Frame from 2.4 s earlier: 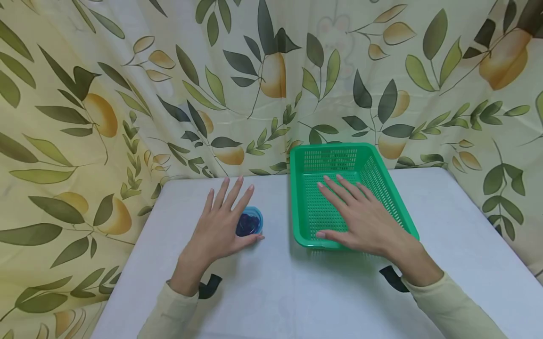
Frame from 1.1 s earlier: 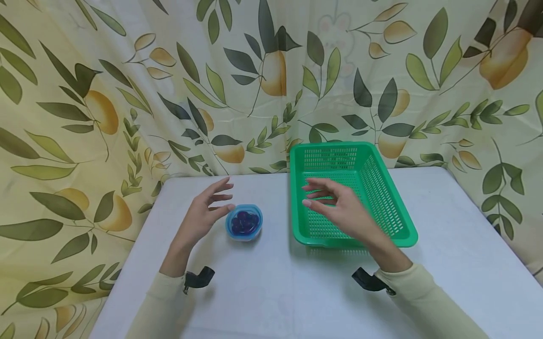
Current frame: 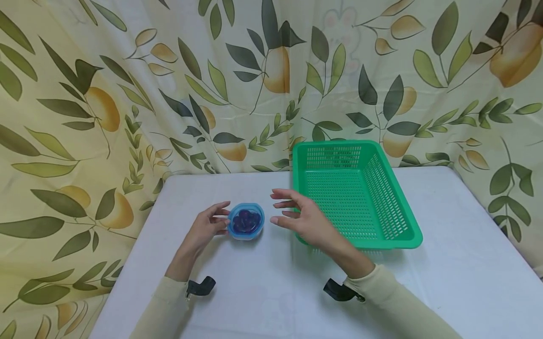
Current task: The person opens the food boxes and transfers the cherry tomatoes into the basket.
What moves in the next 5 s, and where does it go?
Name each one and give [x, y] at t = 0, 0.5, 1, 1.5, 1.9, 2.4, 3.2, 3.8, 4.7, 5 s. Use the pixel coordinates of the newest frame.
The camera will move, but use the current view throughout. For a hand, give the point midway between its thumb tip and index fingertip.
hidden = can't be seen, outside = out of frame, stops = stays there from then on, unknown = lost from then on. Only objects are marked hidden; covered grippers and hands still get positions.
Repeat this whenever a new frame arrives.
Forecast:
left hand: [239, 212] [241, 216] [240, 216] [240, 216] [240, 216] [240, 217] [244, 222] stops
right hand: [281, 204] [269, 212] [263, 217] stops

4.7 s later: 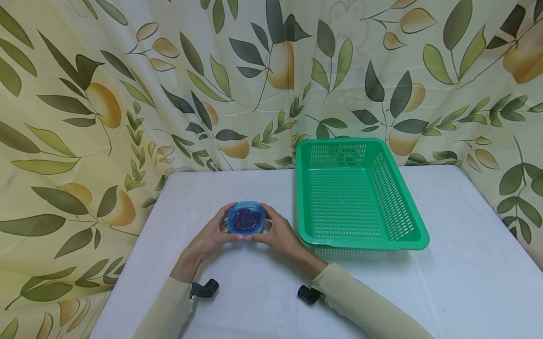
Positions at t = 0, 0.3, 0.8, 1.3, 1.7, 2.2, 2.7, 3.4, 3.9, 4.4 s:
blue plastic box lid: [246, 218] [246, 218] [245, 217] [243, 212] [244, 206] [242, 198] [245, 195] [247, 186] stops
left hand: [250, 219] [250, 220] [249, 218] [245, 210] [246, 205] [241, 197] [237, 193] [240, 185] [236, 180] [232, 182]
right hand: [263, 219] [264, 219] [264, 218] [263, 214] [266, 205] [268, 195] [270, 194] [275, 185] [281, 184] [283, 184]

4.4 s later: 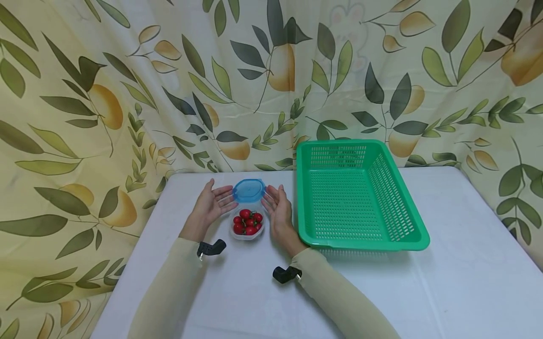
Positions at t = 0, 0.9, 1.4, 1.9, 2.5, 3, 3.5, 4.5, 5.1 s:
left hand: [233, 183] [230, 187] [229, 189] [232, 193] [240, 211] stops
right hand: [284, 185] [280, 187] [278, 188] [273, 190] [258, 205] [256, 209] [252, 216] stops

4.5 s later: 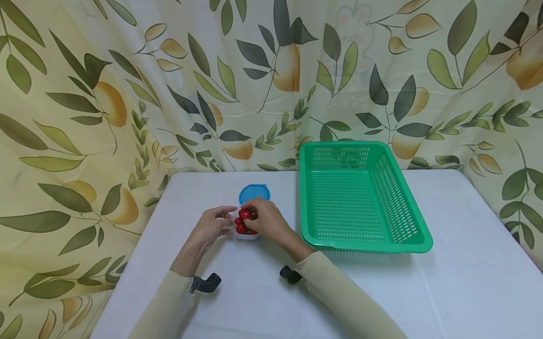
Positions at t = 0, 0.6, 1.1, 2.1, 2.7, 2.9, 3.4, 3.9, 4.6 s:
red cherry tomato: [245, 214] [249, 214] [266, 211] [301, 208] [327, 199] [335, 195] [349, 187] [358, 178] [351, 205]
right hand: [252, 215] [256, 215] [275, 213] [309, 210] [336, 201] [344, 197] [357, 189] [366, 181] [357, 175]

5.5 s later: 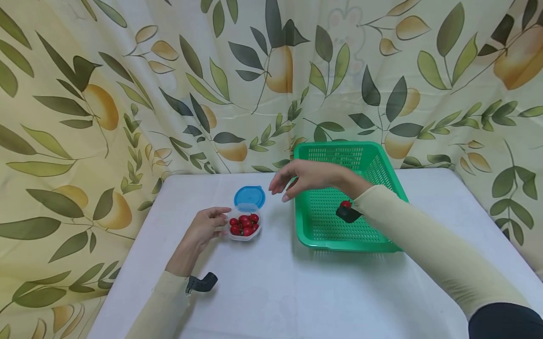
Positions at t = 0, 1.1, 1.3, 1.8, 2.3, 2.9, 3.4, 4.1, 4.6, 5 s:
red cherry tomato: [235, 230] [235, 230] [235, 230] [235, 230] [235, 230] [234, 227] [236, 218] [250, 208] [273, 204] [289, 200]
right hand: [286, 195] [252, 222] [249, 223] [247, 227] [245, 230] [242, 229] [245, 220] [258, 211] [281, 205] [297, 202]

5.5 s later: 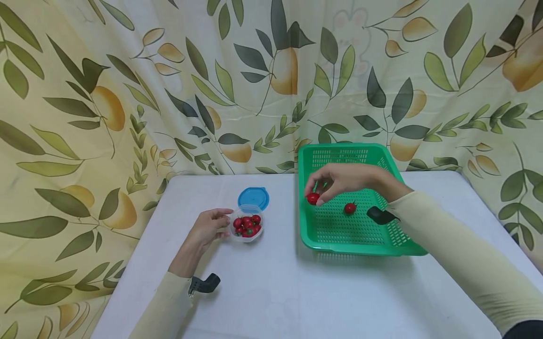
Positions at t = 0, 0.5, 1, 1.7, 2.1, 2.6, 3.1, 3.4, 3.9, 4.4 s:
red cherry tomato: [313, 199] [328, 200] [336, 199] [315, 210] [315, 210] [315, 210] [315, 210] [315, 210] hidden hidden
right hand: [321, 200] [337, 203] [345, 201] [333, 197] [316, 198] [290, 205] [271, 217] [263, 221] [256, 227] [257, 232]

